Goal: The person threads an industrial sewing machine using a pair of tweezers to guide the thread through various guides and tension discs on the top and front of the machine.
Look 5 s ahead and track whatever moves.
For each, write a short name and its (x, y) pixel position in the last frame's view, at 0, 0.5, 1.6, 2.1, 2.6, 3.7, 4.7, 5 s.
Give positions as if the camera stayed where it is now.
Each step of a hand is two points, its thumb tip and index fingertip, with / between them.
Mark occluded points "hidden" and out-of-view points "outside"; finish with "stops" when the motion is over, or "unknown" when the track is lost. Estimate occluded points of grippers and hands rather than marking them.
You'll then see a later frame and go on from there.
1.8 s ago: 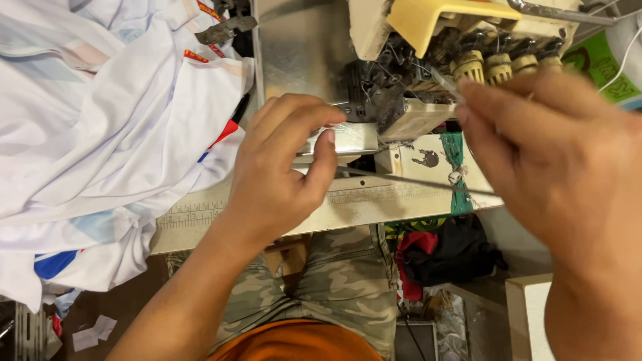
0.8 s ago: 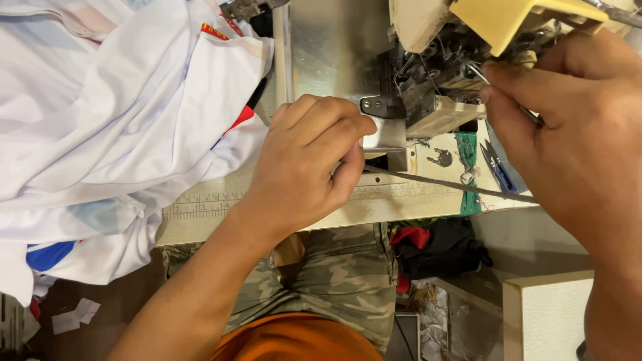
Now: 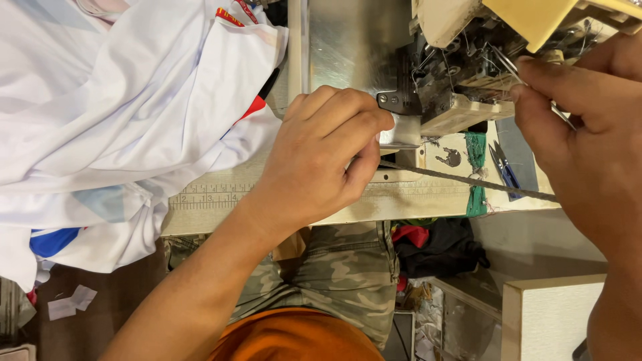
metal tweezers: (512, 68) (507, 68) (507, 68) (513, 66) (513, 73) (512, 69) (522, 79) (524, 79)

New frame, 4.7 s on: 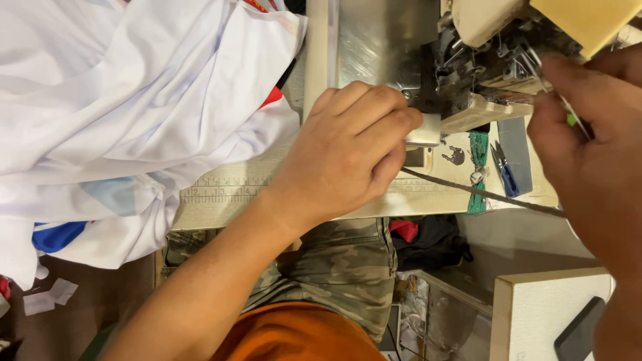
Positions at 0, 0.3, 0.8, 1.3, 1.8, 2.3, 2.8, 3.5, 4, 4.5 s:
metal tweezers: (547, 82) (546, 82) (546, 82) (547, 94) (498, 165) (468, 188) (455, 192) (460, 191) (478, 199) (408, 238)
white sewing thread: (515, 50) (513, 50) (514, 53) (512, 53) (507, 79) (469, 54) (416, 72) (327, 58) (411, 135) (403, 174)
left hand: (395, 129)/(413, 124) (395, 130)/(411, 123) (392, 131)/(412, 124) (411, 112)/(429, 100) (490, 105)/(498, 102) (384, 24)/(374, 28) (321, 59)/(300, 58) outside/(10, 142) (343, 205)/(348, 205) (372, 220)/(376, 217)
right hand: (546, 97)/(551, 59) (544, 97)/(550, 56) (548, 92)/(544, 55) (553, 127)/(556, 86) (498, 176)/(508, 156) (469, 206)/(475, 184) (456, 206)/(459, 188) (461, 205)/(463, 186) (478, 212)/(472, 189) (411, 249)/(403, 218)

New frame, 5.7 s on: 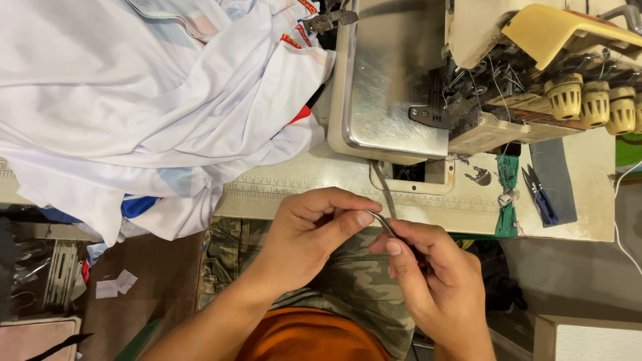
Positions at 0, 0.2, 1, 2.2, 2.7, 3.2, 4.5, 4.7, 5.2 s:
metal tweezers: (389, 230) (390, 230) (488, 188) (530, 109) (531, 109) (532, 106) (535, 95) (533, 96) (541, 92)
white sewing thread: (369, 210) (371, 209) (509, 102) (493, 74) (492, 75) (491, 73) (490, 67) (489, 67) (493, 73)
left hand: (370, 216)/(377, 210) (372, 217)/(380, 211) (339, 177)/(356, 151) (322, 157)/(338, 149) (322, 157)/(338, 151) (321, 154)/(337, 149) (317, 152)/(331, 142) stops
right hand: (394, 246)/(392, 226) (397, 245)/(394, 225) (484, 194)/(484, 177) (539, 116)/(534, 98) (538, 116)/(532, 96) (536, 120)/(537, 98) (538, 104)/(535, 79) (537, 104)/(536, 80) (546, 102)/(541, 82)

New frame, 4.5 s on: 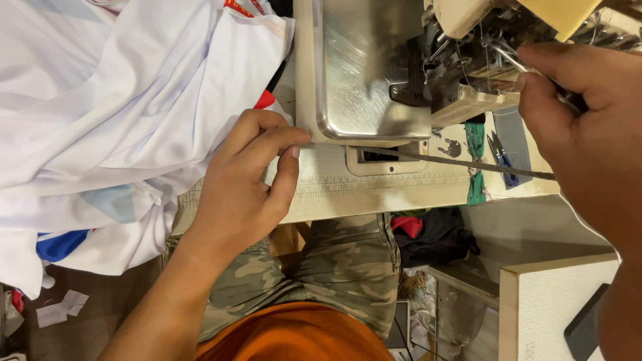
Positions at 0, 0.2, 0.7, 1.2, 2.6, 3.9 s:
metal tweezers: (524, 67) (521, 68) (528, 63) (504, 130) (490, 127) (496, 95)
white sewing thread: (483, 38) (481, 38) (483, 45) (491, 78) (417, 49) (335, 50)
left hand: (290, 150)/(306, 137) (289, 150)/(307, 139) (288, 148)/(305, 136) (477, 88)/(508, 55) (337, 43)/(326, 38) outside
right hand: (528, 78)/(523, 49) (527, 78)/(522, 50) (535, 75)/(527, 52) (513, 146)/(515, 126) (490, 138)/(492, 123) (498, 106)/(497, 98)

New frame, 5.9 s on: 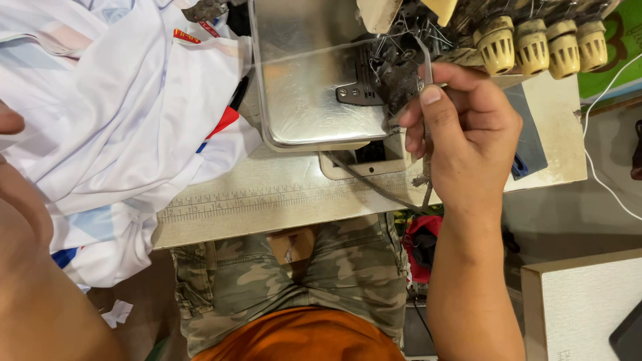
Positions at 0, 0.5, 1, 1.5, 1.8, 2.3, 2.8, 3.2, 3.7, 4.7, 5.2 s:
metal tweezers: (427, 80) (423, 87) (421, 150) (399, 140) (442, 85) (433, 82) (445, 81) (441, 82) (456, 87) (400, 266) (440, 84)
white sewing thread: hidden (340, 44) (423, 74) (374, 107) (330, 100) (311, 107) (303, 112) (300, 111) (308, 105) (379, 126) (325, 120)
right hand: (430, 88)/(427, 76) (427, 98)/(419, 86) (424, 155)/(413, 141) (404, 146)/(391, 131) (441, 112)/(444, 78) (436, 108)/(440, 72) (451, 95)/(447, 59) (452, 99)/(439, 62) (463, 108)/(465, 67) (380, 283)/(375, 288) (448, 120)/(446, 76)

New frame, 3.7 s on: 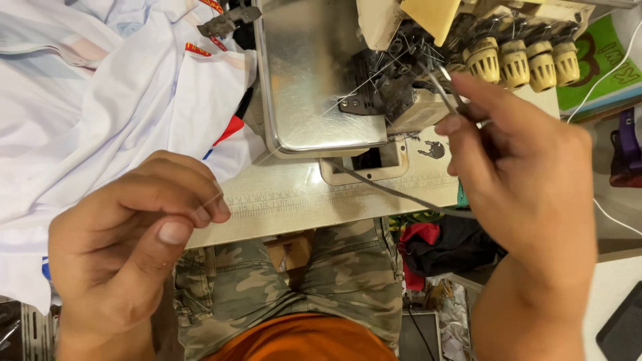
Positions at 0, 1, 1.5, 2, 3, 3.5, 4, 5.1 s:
metal tweezers: (451, 100) (404, 263) (437, 98) (434, 89) (415, 105) (450, 125) (433, 165) (434, 183)
white sewing thread: (321, 115) (383, 135) (339, 129) (338, 125) (333, 124) (339, 124) (348, 118) (363, 139)
blue thread snips: (500, 155) (500, 155) (500, 155) (500, 155) (500, 155) (500, 155) (500, 155) (387, 246)
left hand: (181, 222)/(200, 217) (364, 262)/(364, 260) (295, 246)/(311, 254) (297, 236)/(307, 253) (288, 232)/(301, 244) (294, 246)/(303, 243) (301, 248)/(307, 235) (309, 230)/(327, 220)
right hand: (457, 120)/(458, 83) (383, 282)/(377, 288) (444, 130)/(441, 91) (447, 111)/(431, 69) (444, 125)/(414, 94) (465, 152)/(453, 116) (434, 179)/(439, 149) (374, 254)/(379, 222)

